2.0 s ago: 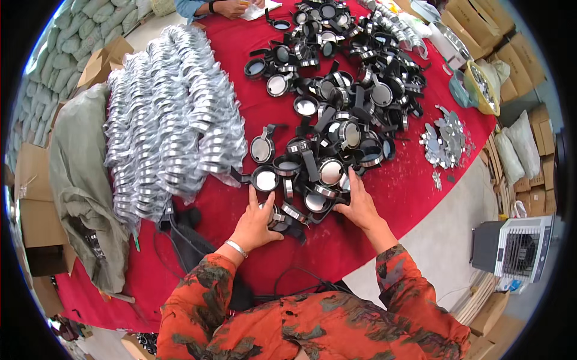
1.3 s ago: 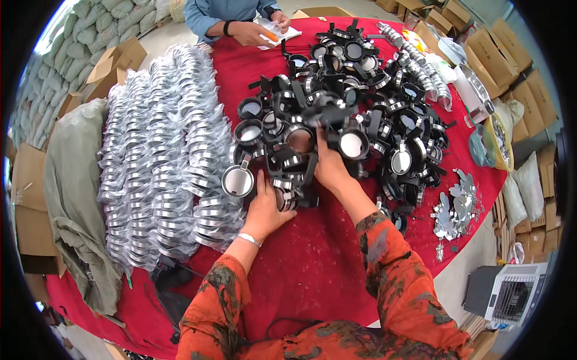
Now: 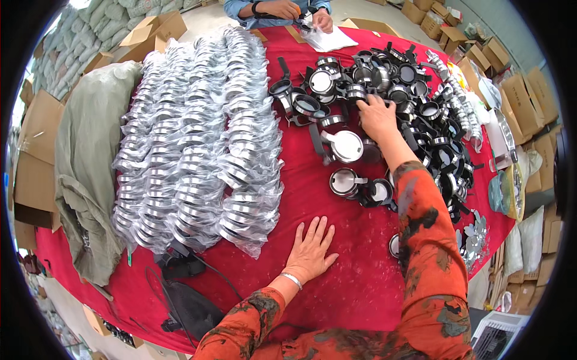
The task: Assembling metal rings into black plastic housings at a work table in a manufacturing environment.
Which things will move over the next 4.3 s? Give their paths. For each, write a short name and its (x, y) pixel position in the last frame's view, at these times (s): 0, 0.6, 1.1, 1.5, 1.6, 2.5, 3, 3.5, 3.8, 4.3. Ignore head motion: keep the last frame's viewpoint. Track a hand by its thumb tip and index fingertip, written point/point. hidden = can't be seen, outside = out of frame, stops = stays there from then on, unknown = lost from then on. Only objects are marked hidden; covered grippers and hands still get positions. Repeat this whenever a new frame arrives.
pile of black plastic housings with metal rings: (383, 117) (390, 125) (400, 129) (417, 149) (421, 147) (399, 128) (396, 135) (386, 130) (386, 127) (369, 126)
right hand: (364, 113)/(361, 105) (296, 95)/(295, 87) (316, 125)/(324, 115) (420, 185)/(430, 172) (447, 201)/(461, 190) (434, 146)/(435, 147) (481, 173)/(481, 174) (451, 132)/(453, 133) (441, 121)/(440, 119) (450, 149)/(452, 145)

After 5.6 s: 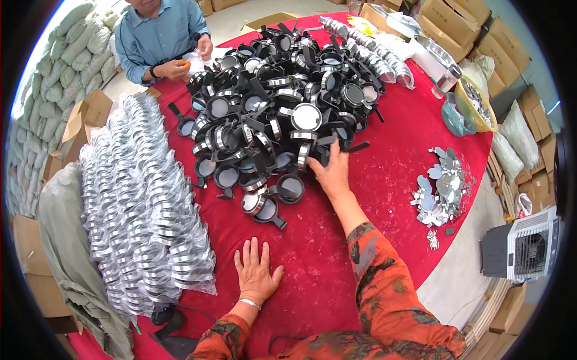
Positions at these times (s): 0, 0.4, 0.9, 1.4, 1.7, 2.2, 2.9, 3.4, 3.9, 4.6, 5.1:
pile of black plastic housings with metal rings: (279, 108) (283, 105) (273, 113) (255, 114) (266, 113) (271, 97) (272, 97) (281, 100) stops
right hand: (307, 161)/(336, 134) (296, 149)/(318, 126) (268, 206)/(268, 185) (220, 220)/(209, 208) (215, 192)/(206, 181) (236, 161)/(238, 154) (213, 169)/(213, 163) (329, 261)/(338, 241) (329, 257)/(337, 237) (307, 320)/(302, 304) (306, 323)/(305, 308)

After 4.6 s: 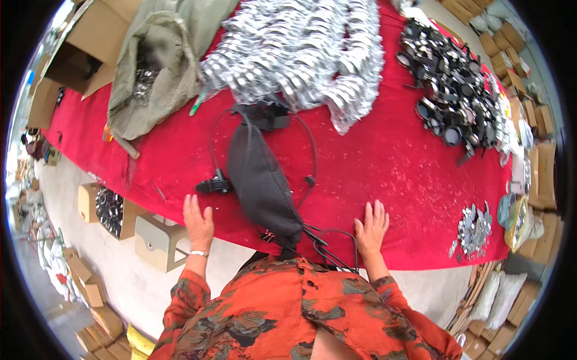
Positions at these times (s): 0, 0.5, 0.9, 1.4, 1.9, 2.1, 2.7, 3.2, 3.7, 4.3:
left hand: (208, 209)/(193, 196) (216, 205)/(199, 193) (212, 205)/(197, 192) (209, 206)/(192, 193) (226, 211)/(205, 198) (228, 208)/(207, 194) (216, 207)/(198, 195) stops

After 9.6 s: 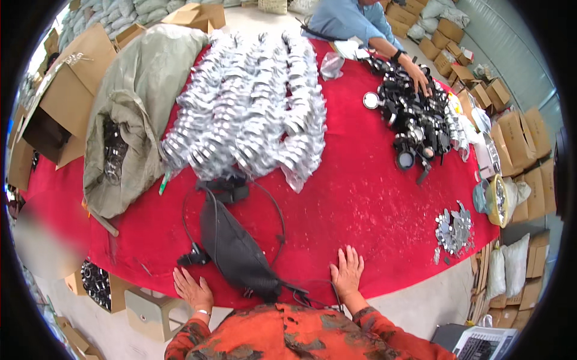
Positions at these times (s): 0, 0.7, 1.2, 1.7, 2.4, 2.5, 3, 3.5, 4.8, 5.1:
left hand: (201, 279)/(181, 268) (200, 278)/(180, 267) (199, 275)/(180, 265) (200, 274)/(181, 265) (199, 274)/(181, 266) (200, 274)/(181, 265) (197, 275)/(179, 265) (196, 276)/(178, 265) (219, 249)/(202, 235) (220, 249)/(214, 250)
right hand: (332, 266)/(342, 251) (309, 208)/(312, 196) (382, 246)/(395, 240) (380, 246)/(393, 240) unknown

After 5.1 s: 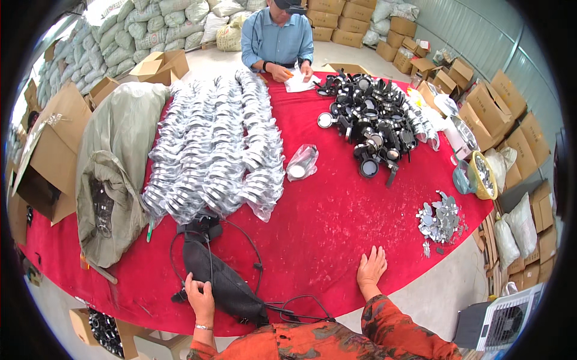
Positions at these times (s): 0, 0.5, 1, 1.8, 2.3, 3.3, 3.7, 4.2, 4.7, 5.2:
left hand: (208, 285)/(203, 286) (219, 290)/(212, 293) (225, 301)/(219, 305) (185, 305)/(172, 301) (185, 305)/(172, 300) (189, 305)/(177, 300) (188, 304)/(173, 300) (208, 324)/(187, 315) (230, 332)/(199, 323) (223, 328)/(195, 321)

